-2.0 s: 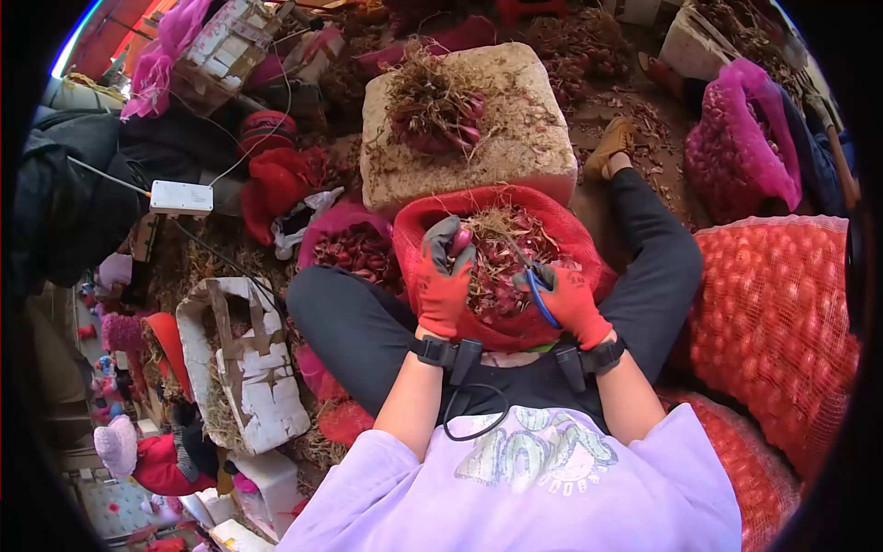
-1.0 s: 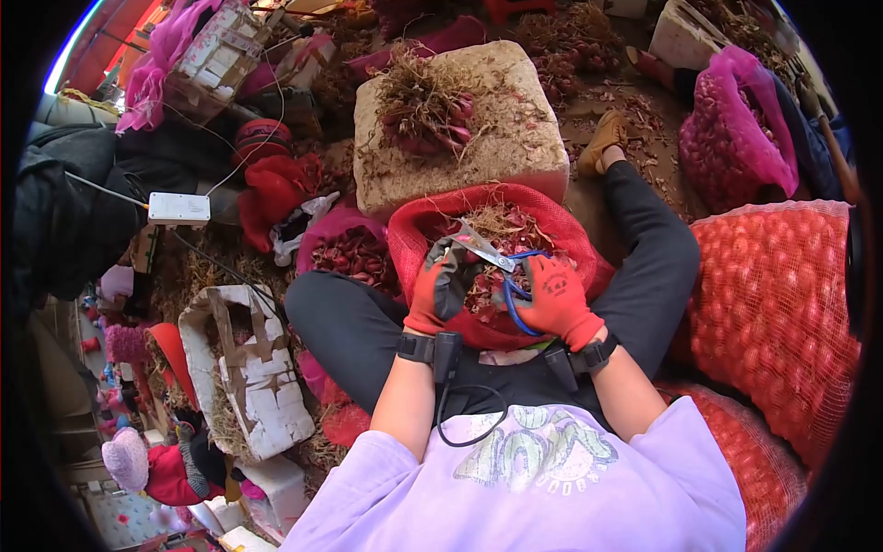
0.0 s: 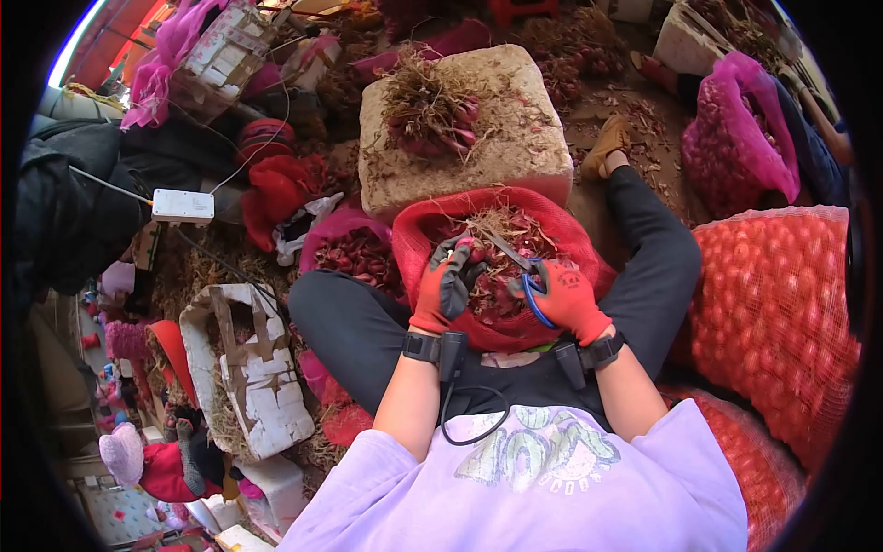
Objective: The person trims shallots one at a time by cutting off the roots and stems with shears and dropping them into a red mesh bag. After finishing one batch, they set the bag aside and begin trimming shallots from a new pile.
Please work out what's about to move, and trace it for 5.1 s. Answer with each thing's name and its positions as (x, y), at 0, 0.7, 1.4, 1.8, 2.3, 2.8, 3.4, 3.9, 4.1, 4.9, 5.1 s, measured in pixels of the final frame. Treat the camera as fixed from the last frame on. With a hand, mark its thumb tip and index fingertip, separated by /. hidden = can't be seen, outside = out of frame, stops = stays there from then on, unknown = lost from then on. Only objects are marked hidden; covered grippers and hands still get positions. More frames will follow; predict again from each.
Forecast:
blue-handled shears: (526, 265) (524, 269) (524, 250) (538, 250) (540, 244) (518, 260) (550, 242) (540, 244) (544, 248) (558, 241) (564, 236)
red shallot: (469, 248) (460, 249) (511, 289) (526, 279) (512, 268) (507, 274) (518, 272) (512, 279) (518, 279) (523, 269) (520, 261)
left hand: (459, 247)/(463, 237) (464, 251)/(460, 239) (495, 268)/(502, 271) (509, 274)/(515, 274) (492, 265)/(497, 265) (499, 279)/(500, 268) (497, 271)/(504, 274) (498, 278)/(498, 270) (502, 274)/(500, 261) (520, 284)/(513, 261) (512, 280)/(508, 266)
right hand: (518, 291)/(536, 272) (526, 288)/(546, 278) (519, 280)/(509, 279) (531, 271)/(523, 274) (533, 278)/(524, 277) (522, 285)/(526, 259) (547, 264)/(532, 265) (538, 283)/(526, 283) (534, 298)/(527, 292) (540, 282)/(535, 267) (535, 266)/(534, 260)

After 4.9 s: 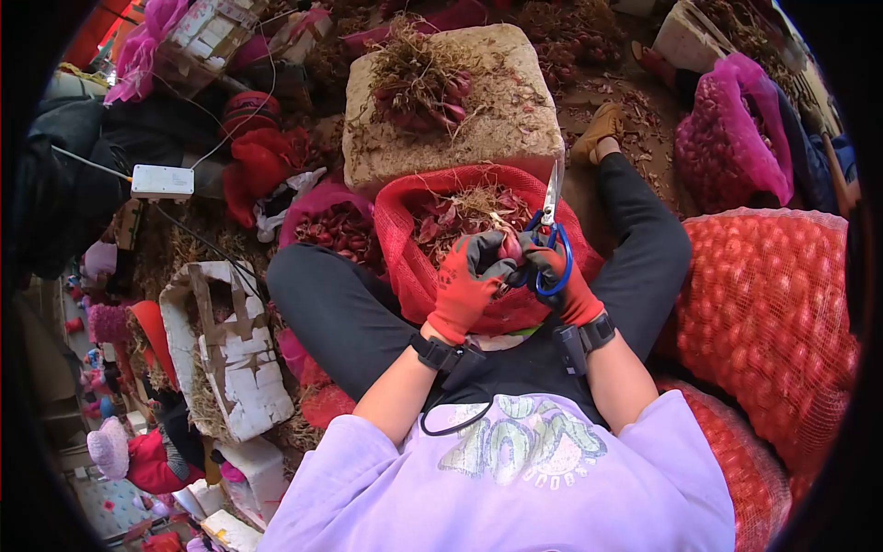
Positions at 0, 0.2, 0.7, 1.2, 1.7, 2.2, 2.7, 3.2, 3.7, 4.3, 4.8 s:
blue-handled shears: (548, 222) (554, 218) (531, 245) (556, 219) (540, 236) (552, 219) (547, 225) (547, 225) (540, 223) (522, 235) (546, 212)
left hand: (507, 265)/(500, 242) (499, 261)/(495, 246) (490, 261)/(492, 265) (497, 255)/(503, 252) (494, 265)/(495, 266) (492, 263)/(492, 239) (489, 266)/(494, 255) (494, 273)/(499, 264) (486, 255)/(489, 248) (491, 257)/(494, 256) (479, 236)/(490, 229)
right hand: (527, 264)/(523, 248) (523, 248)/(522, 241) (510, 254)/(516, 241) (531, 241)/(525, 242) (518, 247)/(518, 238) (528, 268)/(524, 254) (525, 267)/(522, 250) (525, 261)/(519, 247) (527, 250)/(519, 241) (504, 264)/(509, 242) (543, 235)/(522, 234)

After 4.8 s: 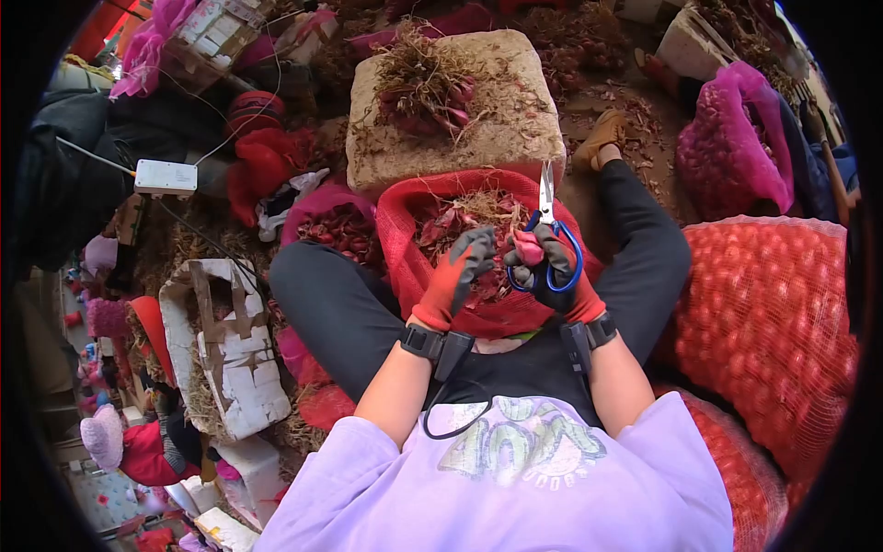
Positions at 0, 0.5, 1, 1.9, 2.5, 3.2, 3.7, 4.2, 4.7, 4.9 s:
blue-handled shears: (546, 217) (510, 245) (522, 244) (538, 235) (518, 239) (502, 267) (508, 264) (528, 224) (546, 221) (529, 229)
red shallot: (527, 248) (501, 261) (487, 263) (480, 246) (499, 256) (434, 231) (443, 236) (481, 256) (504, 260) (501, 266)
left hand: (479, 240)/(491, 233) (494, 253)/(505, 239) (479, 257)/(497, 264) (463, 238)/(481, 242) (492, 265)/(497, 258) (442, 236)/(442, 224) (447, 245)/(439, 230) (482, 260)/(487, 242) (487, 259)/(497, 253) (487, 257)/(497, 257)
right hand: (543, 239)/(522, 238) (507, 266)/(512, 230) (504, 273)/(505, 244) (522, 252)/(521, 238) (508, 261)/(514, 242) (502, 285)/(514, 275) (507, 281)/(520, 274) (511, 260)/(520, 231) (529, 246)/(528, 233) (517, 252)/(515, 245)

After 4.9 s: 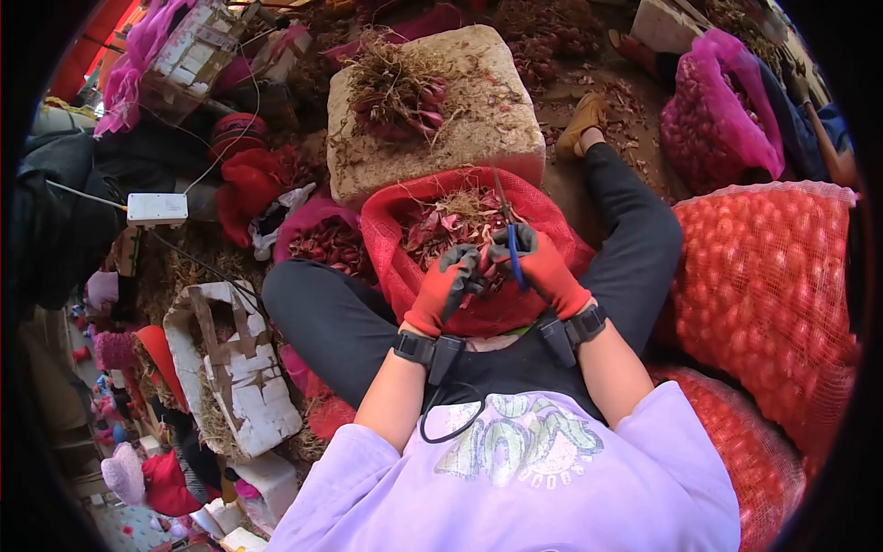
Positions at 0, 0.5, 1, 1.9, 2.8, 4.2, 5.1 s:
blue-handled shears: (509, 224) (491, 258) (494, 255) (550, 199) (479, 202) (507, 167) (504, 224)
red shallot: (486, 264) (429, 242) (432, 241) (310, 246) hidden hidden hidden
red shallot: hidden hidden hidden hidden (360, 155) (436, 188) (479, 242)
left hand: (471, 257)/(482, 255) (409, 231)/(435, 226) (414, 230)/(432, 225) (322, 227)/(319, 226) (366, 162)/(365, 149) (433, 188)/(444, 175) (457, 236)/(479, 239)
right hand: (499, 248)/(497, 242) (499, 276)/(500, 265) (500, 269)/(506, 259) (536, 206)/(524, 214) (474, 216)/(475, 213) (498, 204)/(495, 194) (496, 242)/(493, 230)

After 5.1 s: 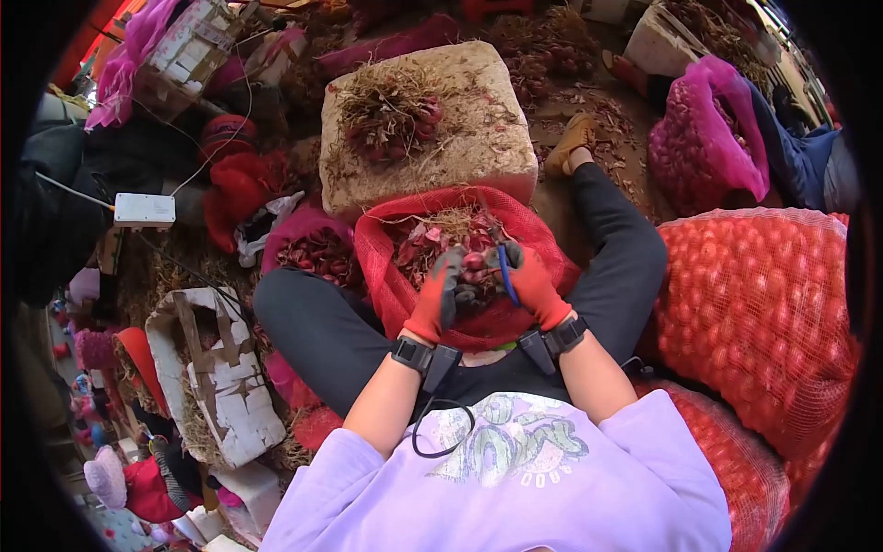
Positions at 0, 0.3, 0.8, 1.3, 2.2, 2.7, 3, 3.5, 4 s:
blue-handled shears: (499, 246) (505, 239) (491, 275) (488, 277) (496, 275) stops
red shallot: (473, 262) (446, 266) (422, 258) (444, 267) (432, 250) (441, 256) (452, 250) (442, 247) (438, 242)
left hand: (451, 255)/(472, 258) (427, 248)/(466, 254) (407, 239)/(441, 242) (427, 248)/(452, 255) (416, 240)/(431, 235) (437, 251)/(446, 254) (442, 246)/(446, 237) (454, 257)/(433, 226) (446, 250)/(424, 220)
right hand: (491, 263)/(488, 251) (494, 261)/(492, 256) (495, 298)/(515, 275) (490, 301)/(507, 284) (501, 295)/(520, 279) (489, 302)/(514, 289) (496, 293)/(514, 284) stops

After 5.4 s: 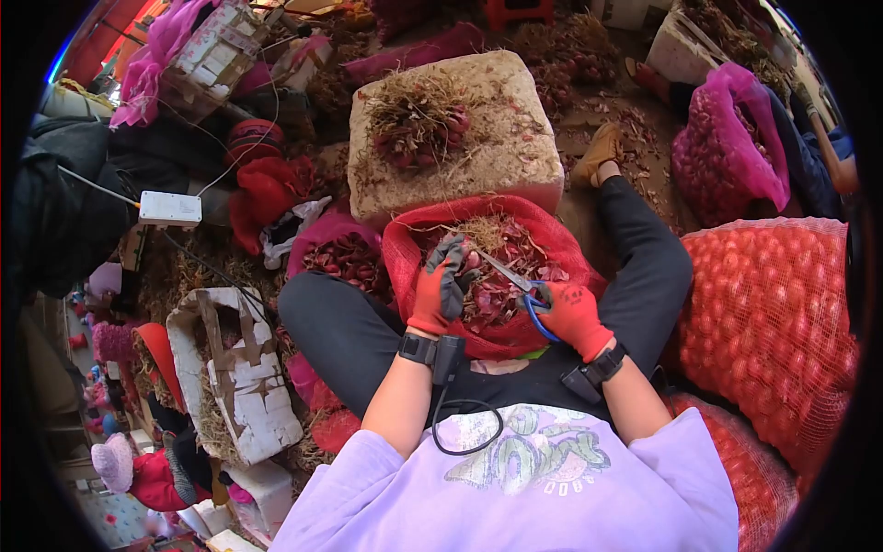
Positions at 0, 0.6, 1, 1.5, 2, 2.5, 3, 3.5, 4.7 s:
blue-handled shears: (524, 284) (535, 277) (535, 275) (561, 253) (533, 256) (536, 254) (548, 250) (558, 243) (552, 245)
red shallot: (464, 258) (471, 248) (475, 251) (527, 261) (515, 265) (519, 268) (519, 274) (533, 263) (518, 272)
left hand: (454, 249)/(458, 238) (470, 251)/(470, 234) (482, 265)/(474, 233) (507, 272)/(515, 269) (508, 269)/(521, 271) (505, 273)/(518, 268) (512, 277)/(519, 272) (507, 276)/(502, 252) (519, 290)/(519, 277)
right hand: (530, 303)/(544, 296) (525, 294)/(543, 291) (529, 292)/(538, 288) (536, 272)/(542, 251) (525, 285)/(528, 263) (529, 274)/(528, 265) (535, 278)/(530, 268) (555, 269)/(542, 253) (541, 271)/(537, 262)

